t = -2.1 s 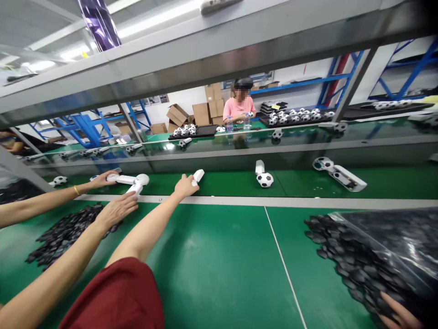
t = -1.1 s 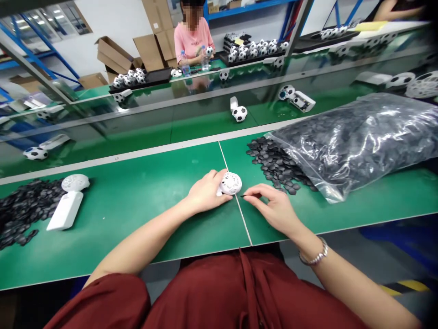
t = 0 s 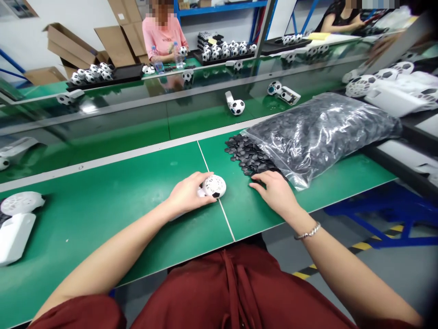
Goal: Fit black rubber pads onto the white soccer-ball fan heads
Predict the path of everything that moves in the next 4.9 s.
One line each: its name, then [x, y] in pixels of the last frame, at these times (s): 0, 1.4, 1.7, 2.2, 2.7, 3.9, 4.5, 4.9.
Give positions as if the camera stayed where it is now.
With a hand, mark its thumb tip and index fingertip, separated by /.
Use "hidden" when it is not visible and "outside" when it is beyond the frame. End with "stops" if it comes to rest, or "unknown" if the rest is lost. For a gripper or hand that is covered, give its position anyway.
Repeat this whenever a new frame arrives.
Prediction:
white soccer-ball handheld fan: [209, 188] [190, 185] [189, 185] [188, 185] [188, 185] [199, 181] [197, 180] [201, 178]
black rubber pad: [216, 195] [203, 194] [201, 195] [201, 197] [200, 197] hidden hidden hidden
black rubber pad: hidden hidden [221, 188] [215, 195] [213, 195] [200, 202] hidden hidden
black rubber pad: hidden hidden hidden hidden hidden [243, 182] [212, 198] [211, 198]
left hand: [214, 199]/[213, 175] [192, 190]/[211, 173] [209, 203]/[211, 174] [216, 200]/[211, 177] [215, 200]/[210, 177] [206, 206]/[218, 187] [216, 202]/[218, 190] [211, 202]/[215, 187]
right hand: [251, 181]/[251, 180] [237, 173]/[234, 172] [226, 190]/[220, 188] [218, 194]/[216, 195] [216, 194]/[216, 195] [246, 184]/[241, 182] [215, 197]/[215, 196] [224, 189]/[227, 189]

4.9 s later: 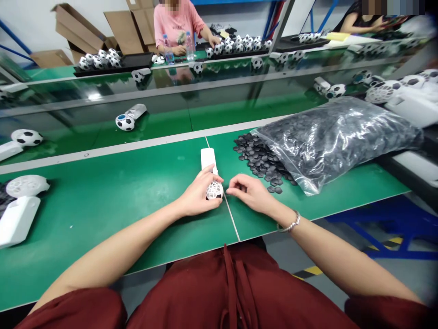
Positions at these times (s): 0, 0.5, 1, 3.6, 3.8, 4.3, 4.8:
white soccer-ball handheld fan: [211, 175] [216, 178] [207, 188] [96, 127] stops
white soccer-ball handheld fan: [21, 209] [21, 209] [21, 209] [134, 188] [193, 189] [200, 190] [200, 193]
black rubber pad: hidden hidden hidden [264, 182] [254, 189] [229, 191] [231, 188]
left hand: [218, 199]/[224, 184] [219, 204]/[218, 180] [201, 202]/[212, 182] [155, 181]/[154, 160] [203, 188]/[205, 164] [227, 194]/[230, 181] [230, 191]/[232, 187]
right hand: [232, 187]/[235, 187] [257, 177]/[259, 177] [250, 179]/[245, 178] [269, 184]/[264, 182] [256, 191]/[248, 187] [234, 192]/[228, 191] [231, 192]/[230, 189]

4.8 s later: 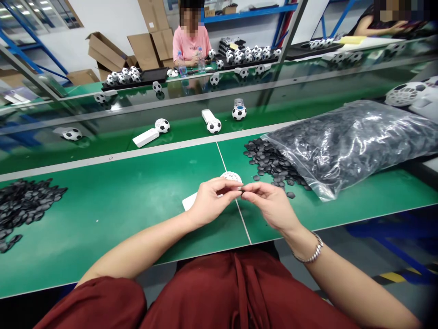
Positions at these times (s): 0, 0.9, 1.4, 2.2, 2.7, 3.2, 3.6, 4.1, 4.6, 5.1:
white soccer-ball handheld fan: [213, 192] [213, 188] [220, 189] [220, 178] [217, 176] [219, 175] [224, 175] [231, 177] [234, 176] [237, 177]
black rubber pad: [242, 190] [232, 190] [234, 192] [223, 191] [223, 190] [223, 189] [221, 191] hidden hidden hidden
black rubber pad: hidden hidden hidden [244, 191] [237, 191] [236, 190] [236, 194] [228, 198] hidden hidden
black rubber pad: hidden hidden hidden hidden hidden hidden hidden [269, 176] [236, 199] [234, 198]
left hand: [241, 193]/[243, 189] [234, 195]/[231, 173] [233, 195]/[232, 174] [225, 197]/[239, 175] [239, 197]/[235, 176] [240, 197]/[234, 176] [238, 198]/[237, 177] [235, 206]/[239, 180] [239, 206]/[245, 189] [234, 202]/[242, 187]
right hand: [242, 194]/[241, 191] [236, 190]/[235, 190] [246, 181]/[243, 176] [246, 192]/[244, 194] [238, 191]/[242, 191] [238, 191]/[243, 189] [243, 189]/[246, 191] [273, 185]/[265, 183] [240, 197]/[237, 201] [253, 193]/[256, 196]

